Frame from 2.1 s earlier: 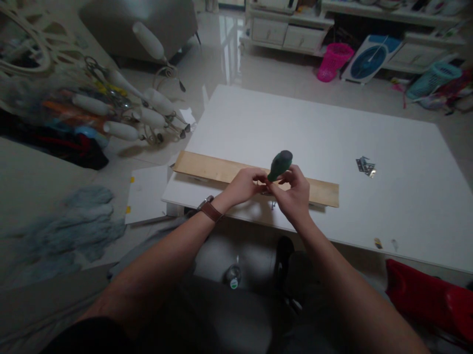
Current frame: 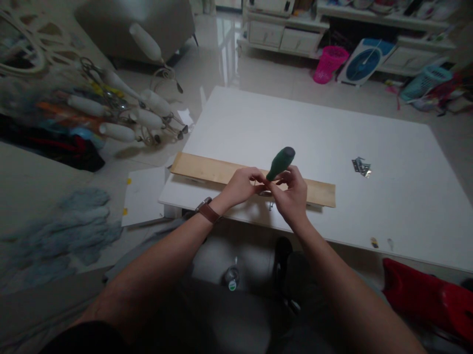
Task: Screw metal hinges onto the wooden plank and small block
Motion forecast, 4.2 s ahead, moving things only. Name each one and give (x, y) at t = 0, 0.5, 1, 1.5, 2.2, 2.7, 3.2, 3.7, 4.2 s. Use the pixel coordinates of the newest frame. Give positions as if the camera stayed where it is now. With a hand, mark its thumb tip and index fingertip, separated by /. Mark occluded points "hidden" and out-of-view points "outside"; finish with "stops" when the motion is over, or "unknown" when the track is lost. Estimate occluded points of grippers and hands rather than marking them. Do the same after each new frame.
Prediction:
green-handled screwdriver: (276, 168) (278, 168) (277, 168) (277, 171) (276, 165) (278, 163) (280, 164) (294, 167) (320, 177)
right hand: (266, 178)/(274, 169) (266, 178)/(275, 172) (267, 181)/(275, 170) (266, 181)/(274, 172) (267, 182)/(272, 170) (268, 180)/(273, 168) (267, 179)/(273, 170) (274, 172)/(284, 163) (299, 178)/(307, 170)

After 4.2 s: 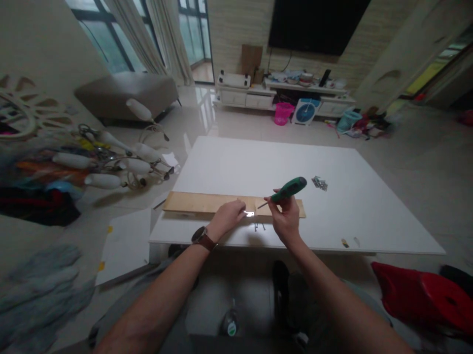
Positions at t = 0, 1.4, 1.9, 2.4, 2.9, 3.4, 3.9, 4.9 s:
green-handled screwdriver: (281, 195) (384, 340) (371, 343) (369, 340) (368, 338) (370, 339) stops
small metal hinge: (250, 213) (248, 214) (247, 214) (245, 212) (243, 211) stops
left hand: (244, 213)/(244, 215) (242, 209)/(243, 210) (240, 208)/(243, 210) (240, 208)/(241, 206) stops
right hand: (267, 198)/(272, 192) (379, 353)/(370, 328) (363, 353)/(352, 322) unknown

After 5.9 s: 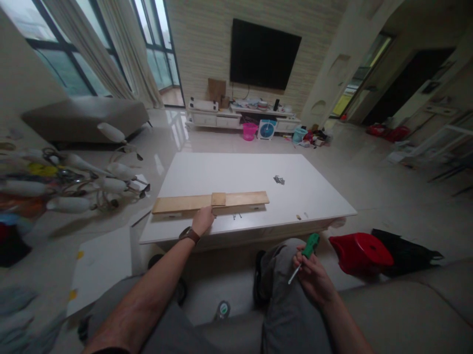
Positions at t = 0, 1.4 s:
green-handled screwdriver: (307, 253) (292, 261)
left hand: (211, 214)/(212, 214) (226, 245)/(229, 232)
right hand: (302, 257)/(299, 245) (291, 257)/(280, 255)

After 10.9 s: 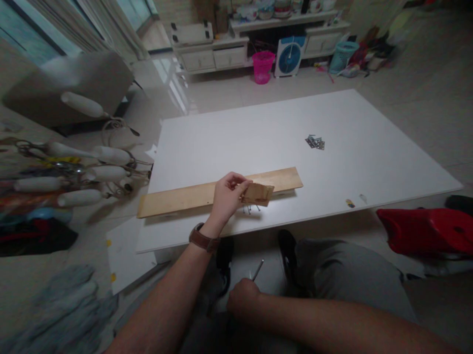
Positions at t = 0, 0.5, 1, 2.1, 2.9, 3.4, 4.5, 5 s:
green-handled screwdriver: (252, 280) (252, 280) (252, 279) (237, 245) (254, 211) (274, 183) (273, 185) (267, 180)
small square wooden block: (258, 194) (248, 184) stops
left hand: (252, 181)/(245, 184) (238, 184)/(236, 178) (239, 188)/(238, 179) (219, 190)/(223, 190) (242, 217)/(245, 216) (257, 215)/(256, 212) (258, 208)/(258, 211) (256, 206)/(257, 209)
right hand: (238, 312)/(233, 315) (237, 313)/(235, 315) (235, 313)/(231, 315) (234, 246)/(233, 247) (247, 216)/(251, 219) (251, 182)/(263, 188) (253, 181)/(262, 186) (255, 182)/(257, 180)

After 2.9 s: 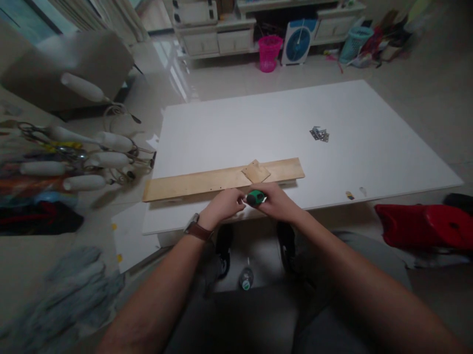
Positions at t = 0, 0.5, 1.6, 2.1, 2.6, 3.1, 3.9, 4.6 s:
green-handled screwdriver: (256, 198) (277, 170) (277, 172) (270, 168) (285, 164) (277, 165) (275, 167) (271, 169)
small metal hinge: (221, 198) (221, 198) (221, 198) (221, 198) (222, 200) (222, 201) (226, 202) (228, 210)
left hand: (244, 205)/(246, 204) (258, 203)/(258, 201) (259, 197)/(259, 200) (258, 195)/(258, 198) (225, 202)/(227, 202) (222, 204)/(224, 206) (222, 206)/(222, 204) (222, 211)/(224, 213)
right hand: (249, 202)/(253, 205) (255, 168)/(266, 175) (257, 168)/(265, 174) (259, 169)/(261, 168) (274, 157)/(276, 161) (269, 156)/(271, 161) (266, 157)/(269, 163) (263, 160)/(265, 165)

